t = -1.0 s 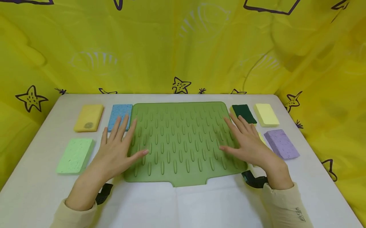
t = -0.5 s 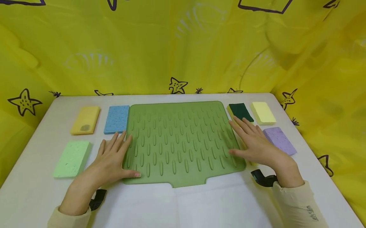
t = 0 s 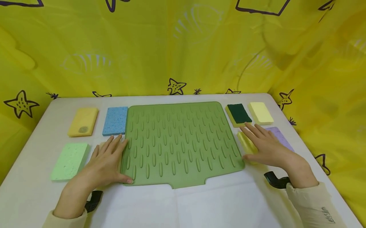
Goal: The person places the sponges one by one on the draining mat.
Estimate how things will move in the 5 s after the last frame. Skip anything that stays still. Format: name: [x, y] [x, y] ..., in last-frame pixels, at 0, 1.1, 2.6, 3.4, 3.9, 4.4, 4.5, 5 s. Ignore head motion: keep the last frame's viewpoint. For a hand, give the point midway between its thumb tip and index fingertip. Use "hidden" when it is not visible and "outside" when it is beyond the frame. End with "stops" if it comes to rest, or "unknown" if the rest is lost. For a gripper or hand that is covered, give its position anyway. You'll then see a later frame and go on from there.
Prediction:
yellow textured cellulose sponge: [250, 146] [250, 146] [243, 139] [220, 138] [211, 140] [204, 140] [202, 140] [187, 143]
left hand: [133, 159] [126, 159] stops
right hand: [244, 141] [253, 149] [249, 141] [227, 141] [218, 142] [213, 143] [211, 142] [198, 143]

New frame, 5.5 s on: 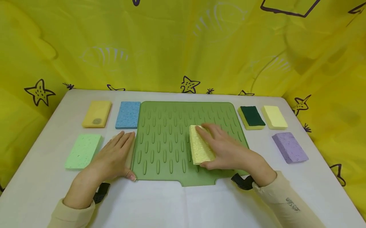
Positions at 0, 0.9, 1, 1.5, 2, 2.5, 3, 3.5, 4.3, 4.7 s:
yellow textured cellulose sponge: [202, 144] [187, 149] [185, 149] [174, 153] [164, 154] [156, 154] [150, 153] stops
right hand: [201, 145] [183, 150] [180, 151] [169, 154] [159, 157] [151, 157] [145, 156] [144, 157] [157, 145] [183, 137]

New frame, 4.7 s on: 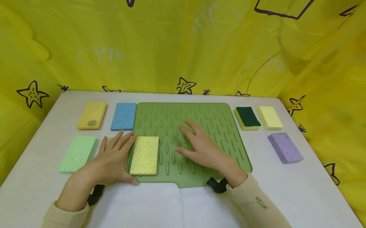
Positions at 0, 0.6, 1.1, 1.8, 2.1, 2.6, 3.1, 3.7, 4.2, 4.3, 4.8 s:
yellow sponge with dark green scouring pad: [248, 118] [248, 118] [248, 118] [248, 118] [248, 118] [248, 117] [247, 117] [247, 117] [244, 118] [243, 119] [234, 124]
right hand: [180, 138] [213, 127] [233, 120] [241, 119] [244, 119] [246, 118] [246, 117] [246, 117] [242, 117] [241, 118] [232, 124]

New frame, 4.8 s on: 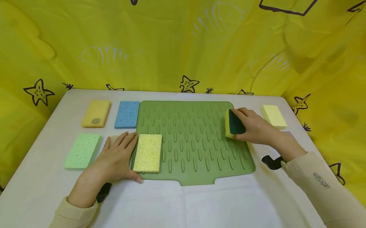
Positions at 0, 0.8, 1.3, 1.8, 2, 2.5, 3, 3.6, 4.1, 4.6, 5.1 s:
yellow sponge with dark green scouring pad: [238, 123] [219, 136] [213, 139] [205, 142] [202, 145] [193, 149] [185, 152] [182, 152] stops
right hand: [236, 122] [217, 135] [210, 139] [202, 142] [198, 145] [190, 148] [181, 152] [176, 154] [175, 155] [188, 150] [209, 144]

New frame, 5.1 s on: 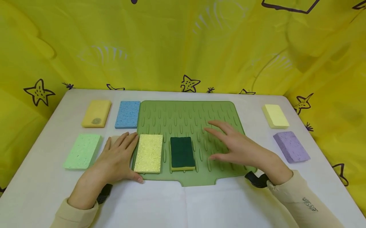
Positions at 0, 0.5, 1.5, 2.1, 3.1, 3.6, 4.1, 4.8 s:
purple sponge: [292, 147] [292, 147] [292, 147] [292, 147] [291, 147] [289, 146] [287, 146] [276, 147]
right hand: [210, 144] [233, 140] [275, 144] [291, 149] [287, 145] [286, 144] [284, 145] [273, 145]

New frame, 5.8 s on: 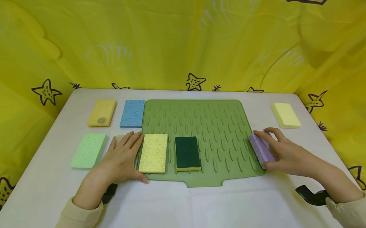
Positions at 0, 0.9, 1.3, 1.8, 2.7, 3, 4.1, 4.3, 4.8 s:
purple sponge: [265, 150] [245, 155] [241, 154] [225, 151] [219, 151] stops
right hand: [262, 148] [243, 153] [238, 152] [223, 149] [214, 149] [212, 152] [247, 130] [256, 128] [271, 122]

